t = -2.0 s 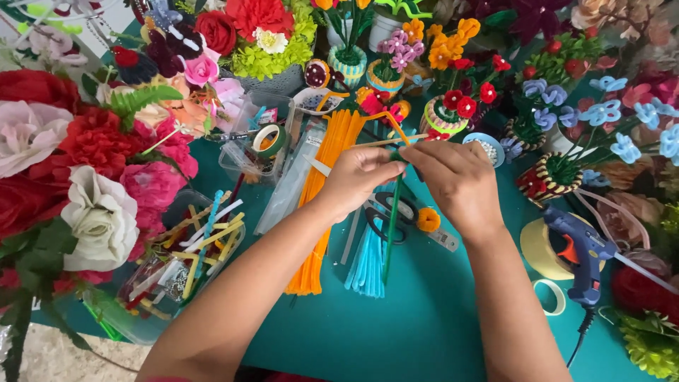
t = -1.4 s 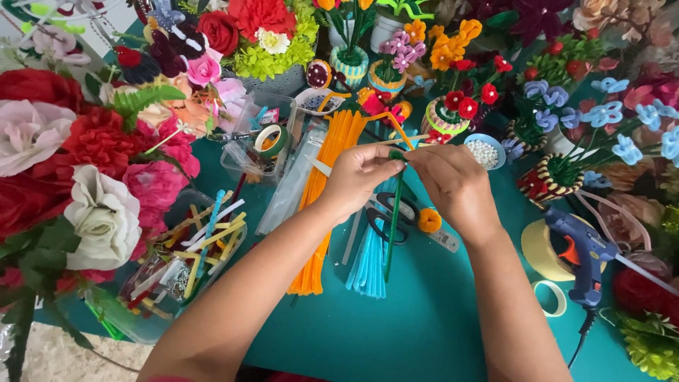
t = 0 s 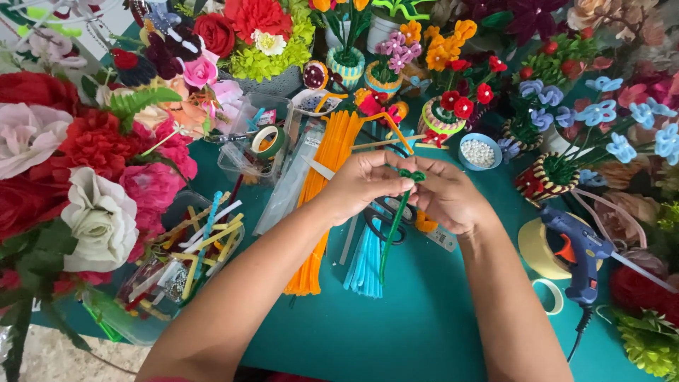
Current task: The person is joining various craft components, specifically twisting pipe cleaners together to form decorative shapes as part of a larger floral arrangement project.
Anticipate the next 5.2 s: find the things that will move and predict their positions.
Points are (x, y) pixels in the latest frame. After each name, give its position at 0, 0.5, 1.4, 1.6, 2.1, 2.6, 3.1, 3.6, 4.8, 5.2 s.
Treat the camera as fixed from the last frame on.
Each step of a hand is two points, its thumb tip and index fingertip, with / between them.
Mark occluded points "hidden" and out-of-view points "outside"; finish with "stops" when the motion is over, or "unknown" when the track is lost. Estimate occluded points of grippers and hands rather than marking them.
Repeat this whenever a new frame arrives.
dark green pipe cleaner: (402, 204) (397, 193) (396, 197) (394, 191) (396, 193) (395, 192) (397, 187) (396, 186) (397, 197) (403, 179)
left hand: (410, 187)/(415, 168) (403, 173)/(405, 153) (406, 178)/(406, 168) (402, 171)/(401, 158) (403, 177)/(403, 164) (401, 170)/(402, 159) (403, 163)/(403, 153) (401, 161)/(400, 152) (402, 167)/(400, 155) (401, 157)/(400, 139)
right hand: (414, 169)/(397, 173) (416, 163)/(407, 154) (419, 176)/(413, 176) (419, 161)/(416, 150) (422, 165)/(412, 166) (415, 170)/(414, 161) (416, 158)/(413, 160) (416, 156)/(414, 161) (409, 158)/(415, 165) (409, 153)/(411, 149)

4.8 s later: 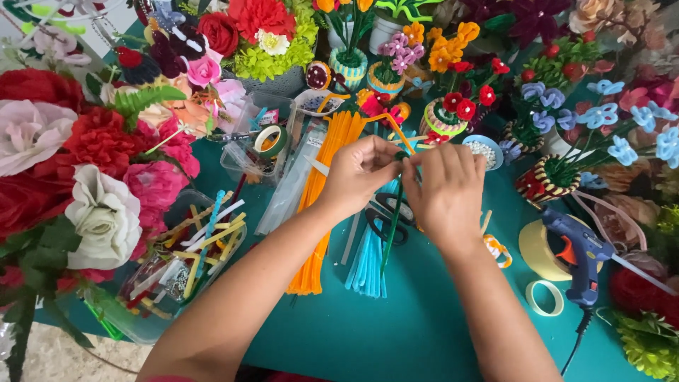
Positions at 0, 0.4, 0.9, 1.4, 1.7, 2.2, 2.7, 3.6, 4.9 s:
dark green pipe cleaner: (399, 197) (405, 180) (407, 179) (407, 180) (399, 150) (402, 149) (404, 151) (411, 171) (395, 180)
left hand: (404, 168)/(402, 156) (403, 158)/(403, 139) (401, 158)/(401, 138) (397, 154)/(398, 134) (398, 154)/(398, 136) (396, 145)/(397, 133) (394, 147)/(393, 132) (395, 147)/(398, 126) (392, 148)/(393, 135)
right hand: (412, 159)/(417, 166) (412, 153)/(413, 150) (410, 158)/(404, 155) (400, 162)/(407, 143) (403, 158)/(404, 145) (408, 157)/(402, 143) (407, 162)/(403, 162) (407, 160)/(402, 162) (400, 156)/(405, 148)

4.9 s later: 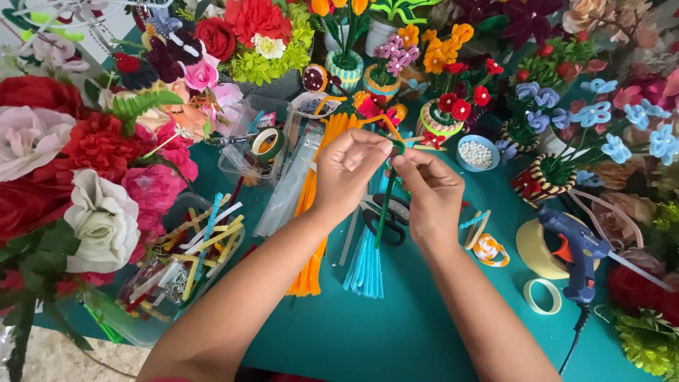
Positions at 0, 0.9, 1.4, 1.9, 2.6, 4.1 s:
dark green pipe cleaner: (390, 180) (403, 175) (406, 176) (390, 175) (397, 150) (394, 178)
left hand: (387, 149)/(387, 136) (391, 152)/(394, 135) (391, 155)/(395, 143) (386, 150)/(389, 135) (396, 161)/(398, 146) (395, 168)/(392, 159)
right hand: (395, 157)/(400, 149) (406, 155)/(402, 157) (407, 155)/(404, 158) (390, 160)/(393, 153) (408, 161)/(402, 158) (416, 156)/(415, 141)

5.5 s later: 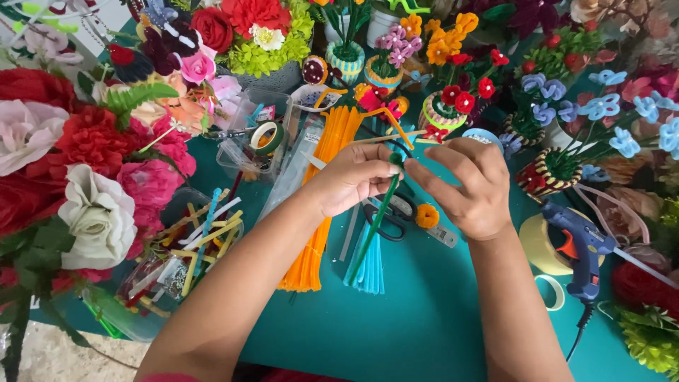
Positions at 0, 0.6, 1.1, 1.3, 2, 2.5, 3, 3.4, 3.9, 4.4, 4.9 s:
dark green pipe cleaner: (394, 185) (403, 172) (404, 183) (404, 167) (400, 157) (402, 145) (394, 144) (397, 140) (411, 146) (406, 152) (405, 151)
left hand: (397, 171)/(395, 163) (400, 164)/(396, 155) (401, 173)/(406, 168) (397, 167)/(391, 137) (393, 158)/(383, 125) (398, 144)/(402, 138) (387, 139)/(394, 130) (380, 133)/(393, 130) (392, 139)/(397, 129) (390, 139)/(395, 128) (391, 145)/(393, 133)
right hand: (419, 168)/(409, 167) (411, 156)/(406, 161) (413, 159)/(412, 167) (411, 154)/(409, 160) (414, 147)/(411, 152) (407, 150)/(404, 157) (410, 145)/(406, 150) (416, 151)/(411, 153) (428, 152)/(416, 152) (411, 151)/(408, 142) (400, 148)/(404, 143)

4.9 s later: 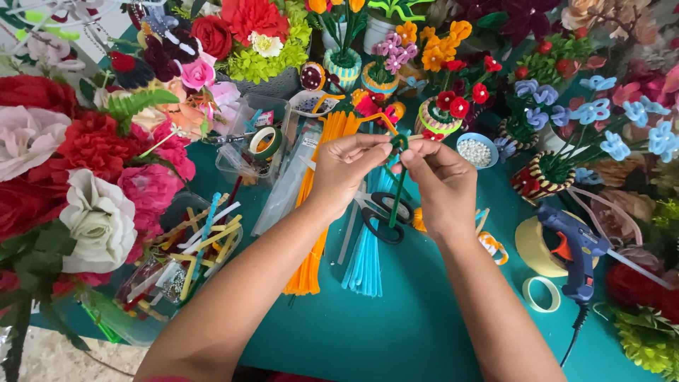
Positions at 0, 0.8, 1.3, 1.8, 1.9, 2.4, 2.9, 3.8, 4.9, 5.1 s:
dark green pipe cleaner: (402, 155) (397, 148) (389, 143) (398, 168) (398, 168) (396, 159) (399, 161) (397, 176) (390, 169) (390, 171)
left hand: (388, 149)/(390, 137) (392, 156)/(396, 143) (396, 162)/(395, 137) (404, 175)/(403, 146) (404, 177)/(402, 147) (406, 168)/(401, 140) (403, 169)/(405, 147) (397, 185)/(400, 170) (394, 179)/(394, 162) (395, 183)/(396, 166)
right hand: (397, 152)/(401, 147) (408, 163)/(397, 154) (403, 159)/(395, 148) (415, 153)/(414, 149) (411, 154)/(411, 154) (416, 148)/(408, 159) (413, 153)/(406, 161) (409, 175)/(406, 177) (412, 166)/(404, 161) (412, 166)/(402, 166)

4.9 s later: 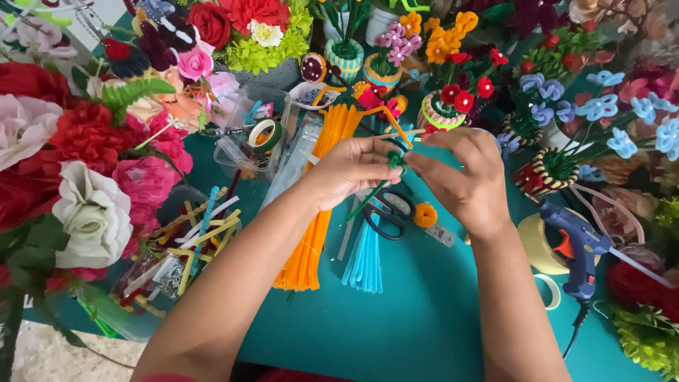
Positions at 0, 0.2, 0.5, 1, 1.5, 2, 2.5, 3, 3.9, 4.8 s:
dark green pipe cleaner: (393, 164) (392, 167) (399, 170) (400, 163) (400, 152) (398, 152) (403, 143) (404, 146) (397, 149) (396, 150)
left hand: (396, 174)/(397, 157) (397, 179)/(398, 161) (400, 184)/(402, 165) (402, 172)/(402, 150) (397, 153)/(400, 133) (392, 145)/(394, 129) (398, 151)/(398, 130) (399, 156)/(401, 135) (391, 145)/(397, 136) (389, 143)/(394, 139)
right hand: (414, 161)/(407, 156) (415, 161)/(405, 161) (410, 172)/(404, 178) (416, 156)/(407, 165) (413, 153)/(409, 157) (407, 151)/(403, 156) (400, 156)/(403, 165) (405, 157)/(402, 168) (404, 154)/(403, 148) (407, 151)/(405, 151)

